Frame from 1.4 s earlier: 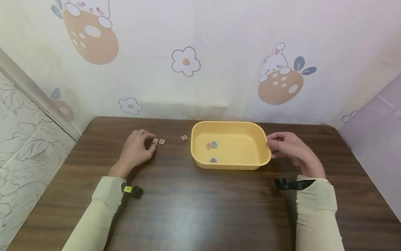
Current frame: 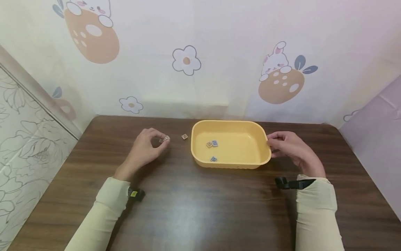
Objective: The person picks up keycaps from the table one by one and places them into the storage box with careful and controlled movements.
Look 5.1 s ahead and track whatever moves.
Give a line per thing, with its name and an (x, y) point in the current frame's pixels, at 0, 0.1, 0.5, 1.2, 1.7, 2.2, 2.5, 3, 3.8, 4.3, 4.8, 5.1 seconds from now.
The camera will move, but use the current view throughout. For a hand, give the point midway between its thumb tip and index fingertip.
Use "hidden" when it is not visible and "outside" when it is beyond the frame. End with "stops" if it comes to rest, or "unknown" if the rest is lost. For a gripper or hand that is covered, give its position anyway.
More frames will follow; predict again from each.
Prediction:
pale pink keycap: (167, 139) (170, 139) (179, 136) (186, 133) (190, 133) (196, 134) (203, 136) (208, 137) (213, 140) (218, 158) stops
left hand: (173, 141) (176, 141) (186, 140) (193, 136) (197, 137) (204, 137) (210, 139) (215, 140) (220, 144) (215, 137) (175, 134) (171, 140)

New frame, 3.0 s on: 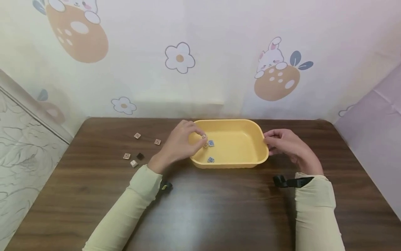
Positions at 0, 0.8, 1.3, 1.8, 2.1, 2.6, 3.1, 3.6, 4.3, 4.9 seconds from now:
pale pink keycap: (204, 137) (209, 140) (215, 158) stops
left hand: (212, 140) (216, 143) (212, 137) (170, 135) (166, 141) (166, 145) (164, 146) (163, 147) (165, 146) (167, 144)

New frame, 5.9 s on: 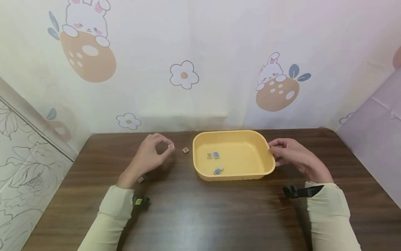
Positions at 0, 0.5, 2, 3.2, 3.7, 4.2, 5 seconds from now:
pale pink keycap: (171, 146) (177, 143) (199, 143) (213, 145) (221, 164) stops
left hand: (179, 149) (184, 146) (207, 145) (222, 148) (220, 146) (209, 145) (170, 152)

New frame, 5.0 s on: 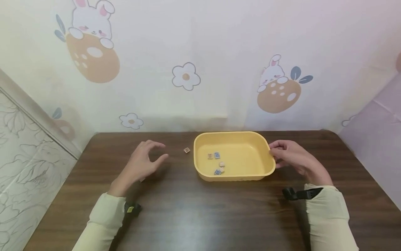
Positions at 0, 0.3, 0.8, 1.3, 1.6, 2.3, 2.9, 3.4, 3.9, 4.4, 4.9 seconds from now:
black keycap: (148, 170) (148, 170) (148, 170) (148, 170) (148, 171) (148, 170) (149, 160) (159, 155) (167, 152) (173, 152) (180, 149)
left hand: (172, 152) (159, 158) (153, 167) (153, 173) (154, 174) (153, 173) (155, 162) (165, 158) (173, 155) (179, 154) (185, 152)

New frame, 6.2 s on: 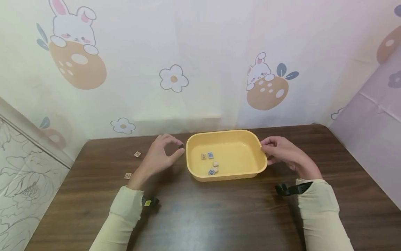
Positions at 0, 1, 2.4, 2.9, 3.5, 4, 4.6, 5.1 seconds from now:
black keycap: (182, 146) (191, 145) (210, 150) (215, 150) stops
left hand: (188, 149) (198, 148) (218, 154) (222, 153) (212, 148) (203, 150) (192, 153) (178, 157)

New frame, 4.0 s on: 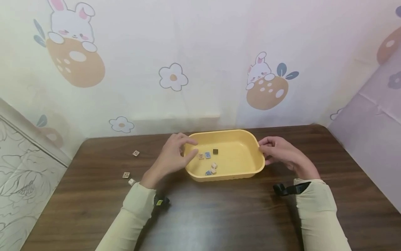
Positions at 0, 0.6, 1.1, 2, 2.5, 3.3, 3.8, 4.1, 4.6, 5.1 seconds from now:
cream white keycap: (132, 182) (132, 182) (132, 182) (132, 182) (132, 182) (131, 182) (131, 182) (132, 180) (134, 177) (139, 170)
left hand: (203, 149) (191, 152) (177, 157) (153, 169) (145, 177) (136, 185) (137, 185) (138, 184) (141, 180) (145, 173)

